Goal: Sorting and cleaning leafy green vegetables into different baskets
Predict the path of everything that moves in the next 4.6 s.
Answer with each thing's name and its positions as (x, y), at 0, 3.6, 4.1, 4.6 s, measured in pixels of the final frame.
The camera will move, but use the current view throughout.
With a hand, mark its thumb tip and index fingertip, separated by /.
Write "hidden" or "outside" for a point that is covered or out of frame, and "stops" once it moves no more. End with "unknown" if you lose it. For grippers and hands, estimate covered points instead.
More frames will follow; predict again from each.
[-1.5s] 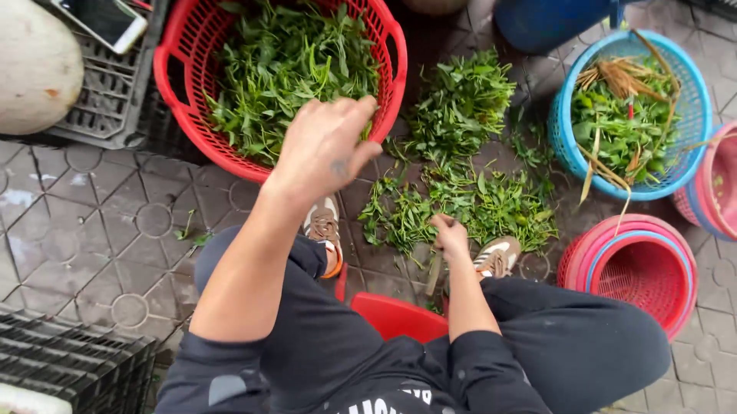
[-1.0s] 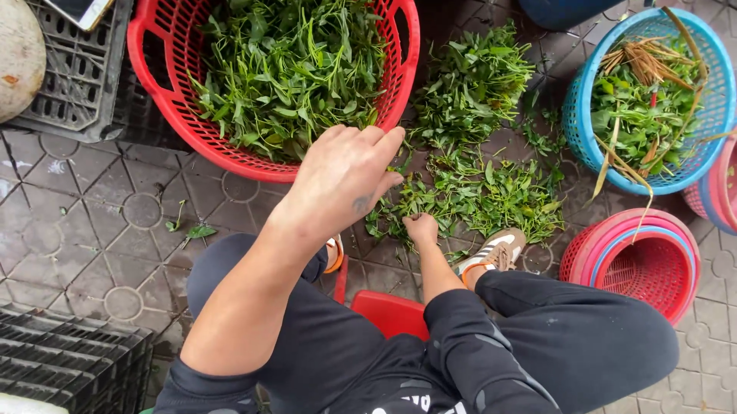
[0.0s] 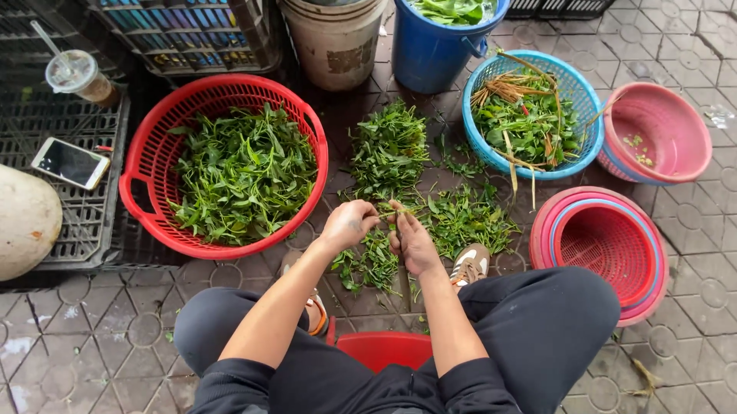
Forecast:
knife with a wooden handle: (403, 262) (402, 226) (414, 229) (399, 247)
left hand: (378, 219)/(377, 220) (254, 140)/(236, 116) (319, 169)/(315, 156) (344, 187)/(341, 166)
right hand: (402, 213)/(393, 208) (382, 224)/(373, 237) (396, 228)/(387, 231) (397, 229)/(384, 237)

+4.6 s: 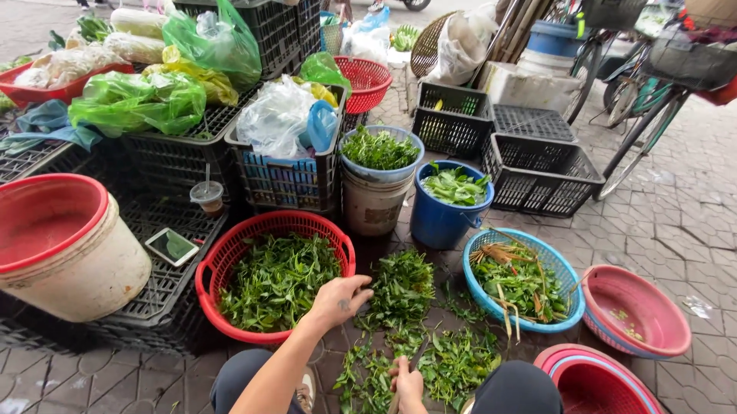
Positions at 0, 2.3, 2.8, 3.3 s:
left hand: (370, 293)/(370, 279) (382, 317)/(381, 314) (403, 316)/(399, 316) (315, 254)/(306, 251)

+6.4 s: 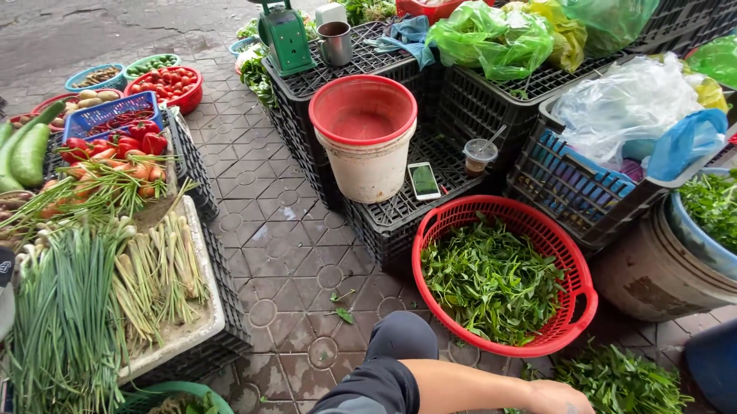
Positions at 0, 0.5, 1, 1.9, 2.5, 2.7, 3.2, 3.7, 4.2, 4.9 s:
leafy green sprig: hidden (600, 394) (552, 258) outside (581, 320) (577, 370) outside hidden hidden hidden
left hand: outside (583, 386)/(582, 383) (543, 264)/(549, 255) outside (570, 327)/(568, 328) (572, 370)/(580, 372) (569, 405)/(569, 410) (526, 320)/(532, 287) (546, 380)/(566, 359) outside

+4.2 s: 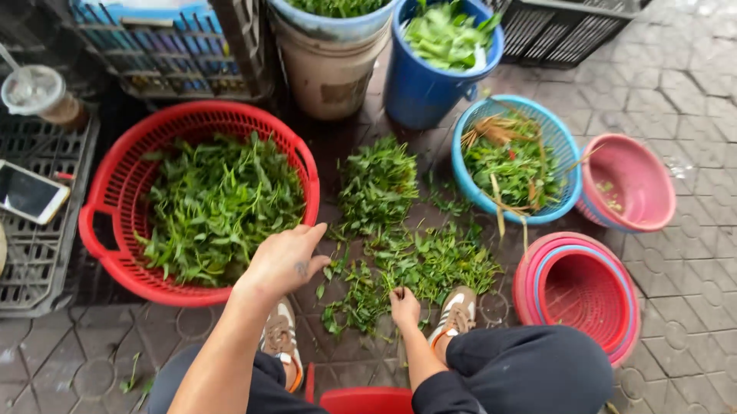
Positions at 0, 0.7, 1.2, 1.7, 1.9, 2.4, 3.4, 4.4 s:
knife with a wooden handle: hidden (436, 277) (407, 306) (411, 329) (411, 325) (413, 334) hidden hidden
thin green sprig: hidden hidden (399, 262) (376, 263) (281, 208) (234, 178) hidden hidden
loose heap of leaf trimmings: (360, 299) (360, 299) (360, 299) (360, 299) (359, 298) (438, 282) (476, 282) (476, 282)
left hand: (326, 261)/(324, 227) (388, 257)/(392, 242) (393, 266)/(391, 264) (368, 260)/(367, 258) (279, 211)/(282, 208) (237, 191)/(239, 190) (362, 347)/(360, 327) (352, 287)/(346, 291)
right hand: (390, 293)/(395, 293) (412, 260)/(412, 256) (426, 250)/(411, 248) (419, 289)/(416, 295) (369, 305)/(365, 306) (423, 314)/(429, 313) (407, 268)/(409, 264) (389, 259)/(385, 252)

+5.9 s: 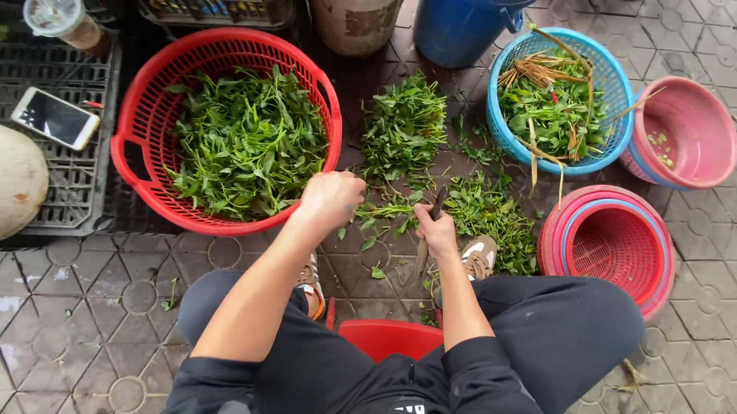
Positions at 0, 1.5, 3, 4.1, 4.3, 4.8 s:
knife with a wooden handle: hidden hidden (416, 241) (419, 240) (432, 214) (447, 214)
left hand: (362, 200)/(356, 197) (374, 164)/(368, 158) (337, 146)/(318, 114) (376, 180)/(372, 148) (386, 168)/(382, 138) (417, 192)/(412, 186)
right hand: (416, 205)/(416, 212) (415, 225)/(417, 220) (435, 208)/(436, 205) (409, 200)/(412, 208) (421, 188)/(423, 197) (445, 172)/(441, 188)

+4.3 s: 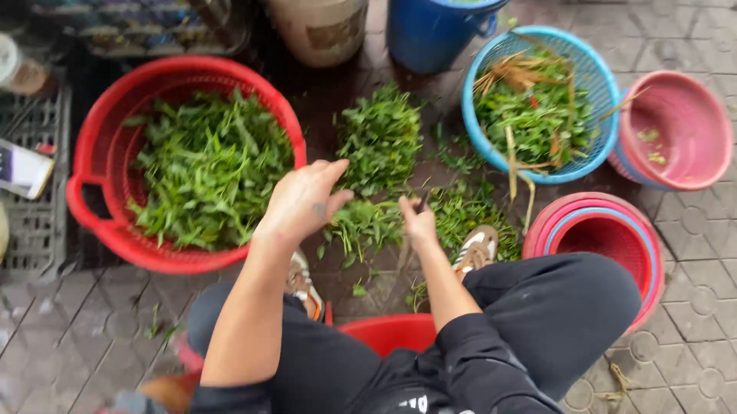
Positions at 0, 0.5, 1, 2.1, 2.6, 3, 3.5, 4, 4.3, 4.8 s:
knife with a wooden handle: (412, 228) (421, 234) (392, 251) hidden hidden hidden (414, 221) (408, 238) hidden hidden
green sprig with leaves: hidden (399, 206) (378, 228) hidden hidden hidden hidden hidden hidden hidden
long leafy stem: hidden hidden hidden hidden hidden (324, 173) (341, 178) (360, 185) hidden hidden
left hand: (349, 198)/(344, 167) (389, 214)/(384, 207) (372, 228)/(369, 229) (345, 233)/(327, 218) (367, 208)/(375, 205) (369, 197)/(369, 197) (377, 198)/(364, 213) (360, 175)/(369, 169) (227, 166)/(198, 140) (269, 199)/(253, 175)
right hand: (399, 202)/(403, 211) (417, 192)/(414, 208) (400, 189)/(392, 190) unknown

